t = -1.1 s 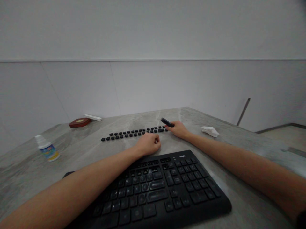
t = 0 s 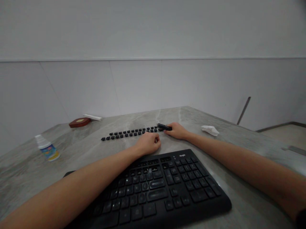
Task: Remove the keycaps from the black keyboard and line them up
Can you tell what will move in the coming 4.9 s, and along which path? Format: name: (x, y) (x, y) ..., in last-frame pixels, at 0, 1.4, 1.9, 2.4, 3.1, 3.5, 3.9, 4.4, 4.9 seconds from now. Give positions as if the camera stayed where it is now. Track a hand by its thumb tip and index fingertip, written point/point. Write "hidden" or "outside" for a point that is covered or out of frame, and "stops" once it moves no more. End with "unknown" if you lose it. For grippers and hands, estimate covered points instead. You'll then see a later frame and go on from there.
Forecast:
black keycap puller tool: (165, 127) (191, 161) (195, 173) (208, 194) (187, 147) (188, 145) (189, 155) (184, 147) (187, 163)
left hand: (158, 142)/(159, 144) (163, 146)/(163, 147) (163, 145)/(163, 147) (162, 145)/(164, 147) (163, 146)/(164, 147) (170, 153)/(168, 151) (171, 160)/(170, 155) stops
right hand: (165, 132)/(163, 131) (172, 161)/(171, 154) (173, 160)/(173, 153) (177, 170)/(181, 169) (175, 155)/(170, 157) (176, 153)/(171, 156) (178, 155)/(173, 160) (177, 151)/(172, 154) (174, 154)/(172, 155)

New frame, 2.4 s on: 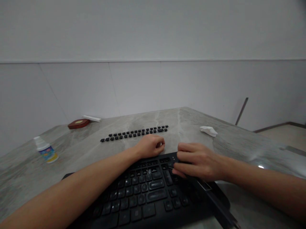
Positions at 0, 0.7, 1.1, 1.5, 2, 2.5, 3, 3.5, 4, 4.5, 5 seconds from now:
black keycap puller tool: (207, 194) (186, 147) (187, 146) (188, 155) (183, 148) (186, 163) (195, 184) (184, 177) (181, 169) (188, 161) (193, 169)
left hand: (162, 146)/(163, 148) (163, 146)/(163, 148) (169, 154)/(167, 152) (171, 161)/(169, 156) (169, 162)/(169, 155) (170, 162)/(169, 155) (170, 165)/(170, 154) (170, 162)/(170, 155) stops
right hand: (176, 171)/(180, 169) (174, 155)/(169, 157) (175, 153)/(170, 157) (177, 156)/(173, 161) (176, 152)/(172, 155) (173, 154)/(172, 156) (175, 163)/(170, 158) (177, 161)/(177, 163) (179, 160)/(179, 162) (177, 162)/(182, 163) (178, 165)/(173, 167)

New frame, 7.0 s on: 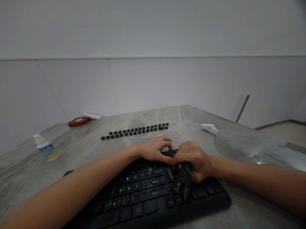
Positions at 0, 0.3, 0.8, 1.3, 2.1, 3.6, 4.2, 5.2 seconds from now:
black keycap puller tool: (185, 176) (185, 179) (184, 185) (181, 155) (179, 143) (183, 142) (184, 137) (183, 138)
left hand: (173, 166)/(172, 155) (173, 166)/(172, 155) (173, 166)/(172, 155) (173, 166)/(173, 156) (170, 163)/(173, 157) (173, 164)/(175, 159) (170, 145)/(170, 146) (162, 149)/(162, 149)
right hand: (182, 167)/(176, 170) (183, 172)/(169, 169) (183, 173)/(175, 172) (178, 159)/(177, 164) (177, 155)/(176, 159) (178, 153)/(177, 158) (176, 145)/(172, 148) (177, 144)/(171, 146)

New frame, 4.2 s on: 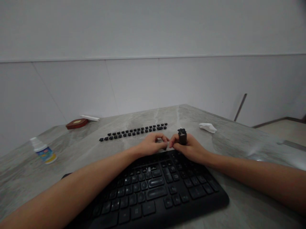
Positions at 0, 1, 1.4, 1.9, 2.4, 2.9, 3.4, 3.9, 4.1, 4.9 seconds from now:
black keycap puller tool: (182, 137) (181, 138) (181, 149) (175, 153) (177, 126) (173, 124) (172, 123) (174, 121) (183, 107) (187, 169)
black keycap: hidden hidden (164, 141) (167, 143) (169, 132) (170, 127) stops
left hand: (168, 145)/(168, 147) (161, 150)/(161, 150) (164, 142)/(162, 140) (167, 145)/(166, 142) (166, 146)/(167, 142) (167, 148)/(167, 143) (167, 148)/(167, 144) (166, 148)/(167, 145) (165, 149)/(167, 148) (173, 158)/(174, 158)
right hand: (175, 145)/(171, 148) (175, 144)/(170, 146) (173, 142)/(168, 143) (168, 147)/(166, 143) (176, 129)/(174, 128) (171, 127)/(170, 126) (170, 128)/(169, 127) (170, 125)/(172, 126) (175, 109)/(177, 114) (186, 169)/(184, 170)

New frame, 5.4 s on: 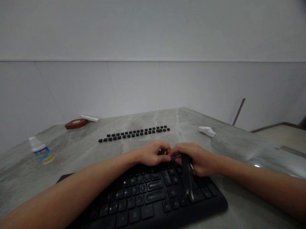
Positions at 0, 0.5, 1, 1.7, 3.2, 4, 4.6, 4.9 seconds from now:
black keycap puller tool: (188, 173) (186, 179) (176, 172) (174, 161) (181, 141) (183, 141) (184, 140) (189, 137)
left hand: (172, 161)/(169, 161) (173, 165)/(172, 166) (173, 160)/(172, 161) (171, 161)/(172, 161) (174, 169)/(178, 167) (176, 168)/(179, 168) (176, 168)/(180, 167) (178, 167)/(181, 168)
right hand: (182, 163)/(172, 160) (192, 166)/(179, 167) (189, 166)/(180, 167) (186, 164)/(187, 169) (183, 162)/(185, 159) (176, 156)/(184, 162) (178, 156)/(185, 161) (181, 152)/(189, 157)

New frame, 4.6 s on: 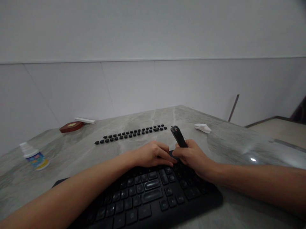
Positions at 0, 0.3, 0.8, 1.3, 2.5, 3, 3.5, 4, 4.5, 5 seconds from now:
black keycap puller tool: (180, 138) (184, 135) (189, 129) (192, 141) (172, 153) (171, 121) (168, 125) (169, 124) (173, 116) (199, 147)
black keycap: hidden hidden (168, 152) (168, 146) (167, 145) (163, 130) (165, 129) (168, 128) stops
left hand: (173, 167)/(177, 165) (175, 166)/(178, 166) (171, 156)/(173, 156) (167, 151)/(173, 138) (166, 149)/(171, 137) (161, 147)/(165, 132) (162, 147)/(167, 132) (162, 148)/(169, 132) (161, 147)/(169, 145) (163, 151)/(169, 152)
right hand: (174, 154)/(181, 160) (177, 150)/(184, 155) (176, 142)/(188, 147) (178, 140)/(185, 148) (177, 151)/(165, 146) (168, 123)/(169, 123) (169, 129)/(171, 130) (171, 128)/(171, 129) (170, 118)/(172, 122) (178, 153)/(179, 158)

